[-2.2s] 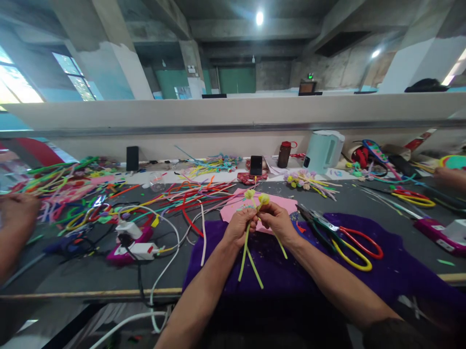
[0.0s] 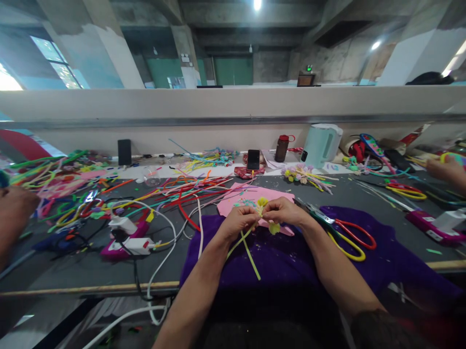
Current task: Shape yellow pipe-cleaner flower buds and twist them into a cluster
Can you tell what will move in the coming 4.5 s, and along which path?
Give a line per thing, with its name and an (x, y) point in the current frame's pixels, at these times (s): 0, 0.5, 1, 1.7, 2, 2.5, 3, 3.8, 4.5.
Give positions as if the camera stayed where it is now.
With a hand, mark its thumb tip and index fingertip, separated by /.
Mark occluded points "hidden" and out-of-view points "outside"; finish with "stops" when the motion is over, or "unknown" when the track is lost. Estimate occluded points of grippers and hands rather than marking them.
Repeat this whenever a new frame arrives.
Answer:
yellow pipe-cleaner flower bud cluster: (261, 215) (262, 215) (260, 215) (257, 214) (258, 214) (261, 205) (259, 201) (257, 205) (254, 205)
left hand: (261, 218)/(259, 221) (260, 218)/(258, 219) (261, 213)/(257, 219) (256, 214)/(253, 217) (254, 212)/(253, 213) (259, 207)/(255, 209) (259, 207)/(256, 207) (257, 205)/(255, 207) (253, 206)/(250, 209)
right hand: (265, 218)/(265, 221) (267, 219)/(264, 218) (261, 215)/(263, 218) (261, 216)/(257, 217) (261, 217)/(256, 213) (261, 206)/(263, 208) (260, 204)/(263, 208) (260, 205)/(262, 209) (260, 208)/(260, 208)

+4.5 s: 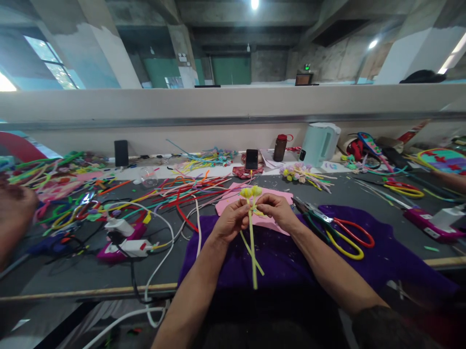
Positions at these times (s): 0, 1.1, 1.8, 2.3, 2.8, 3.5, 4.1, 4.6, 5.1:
yellow pipe-cleaner flower bud cluster: (252, 206) (255, 212) (259, 218) (250, 202) (258, 205) stops
left hand: (251, 206)/(248, 209) (254, 218)/(251, 219) (261, 224)/(254, 224) (252, 205)/(249, 206) (258, 209)/(255, 209) stops
right hand: (258, 208)/(258, 208) (268, 210)/(268, 210) (268, 211)/(267, 210) (257, 204)/(257, 206) (257, 203)/(257, 205) (259, 203)/(256, 200) (260, 205)/(259, 199) (257, 203)/(262, 202) (256, 207)/(257, 208)

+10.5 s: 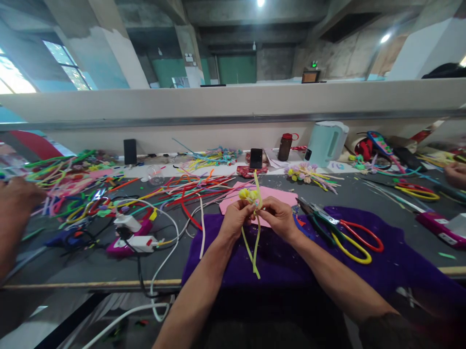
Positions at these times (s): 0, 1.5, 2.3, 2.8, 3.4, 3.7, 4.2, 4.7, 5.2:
yellow pipe-cleaner flower bud cluster: (253, 205) (253, 203) (254, 203) (252, 204) (249, 202) (243, 202) (257, 204) stops
left hand: (258, 205)/(255, 208) (255, 202)/(252, 210) (258, 204)/(255, 210) (258, 206)/(255, 206) (252, 201)/(249, 201) (249, 199)/(249, 203) (258, 207)/(257, 211) (260, 208)/(258, 209) (256, 207)/(254, 209)
right hand: (258, 211)/(258, 211) (263, 207)/(259, 202) (262, 210)/(258, 207) (262, 210)/(260, 211) (258, 208)/(256, 217) (262, 221)/(260, 224) (259, 207)/(261, 203) (260, 204)/(262, 203) (268, 200)/(266, 199)

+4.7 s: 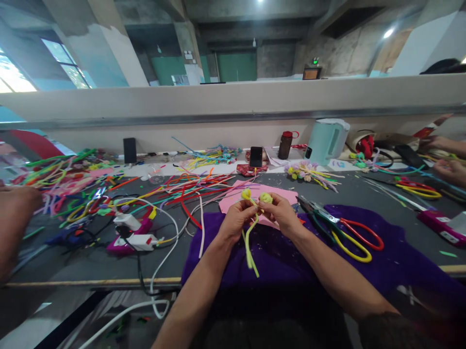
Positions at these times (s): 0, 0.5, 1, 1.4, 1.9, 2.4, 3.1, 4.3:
yellow pipe-cleaner flower bud cluster: (256, 207) (254, 205) (252, 206) (251, 206) (253, 207) (266, 224) (255, 206) (264, 212)
left hand: (259, 207)/(257, 208) (255, 205)/(253, 207) (254, 204)/(253, 210) (254, 204)/(251, 208) (252, 214)/(254, 214) (266, 227)/(265, 229) (256, 203)/(253, 206) (239, 197)/(258, 204)
right hand: (259, 203)/(261, 202) (267, 199)/(265, 198) (258, 210)/(258, 215) (259, 212)/(256, 212) (259, 212)/(258, 211) (268, 222)/(270, 223) (261, 204)/(262, 209) (268, 209)/(268, 214)

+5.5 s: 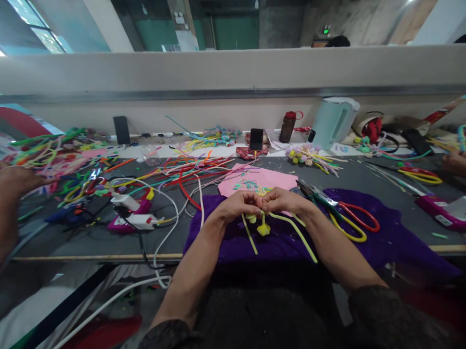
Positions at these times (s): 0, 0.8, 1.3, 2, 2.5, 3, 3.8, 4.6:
yellow pipe-cleaner flower bud cluster: (263, 215) (257, 198) (259, 200) (256, 199) (260, 196) (259, 199) (255, 202) (252, 198)
left hand: (262, 213)/(262, 208) (256, 194)/(253, 189) (259, 198)/(255, 191) (258, 193)/(250, 189) (260, 191)/(255, 188) (261, 196)/(257, 201) (257, 198)/(254, 202) (253, 194)/(252, 198)
right hand: (266, 211)/(271, 214) (263, 192)/(258, 187) (261, 198)/(259, 192) (259, 193)/(260, 195) (262, 190)/(267, 193) (259, 192)/(262, 194) (260, 195)/(256, 196) (280, 183)/(275, 186)

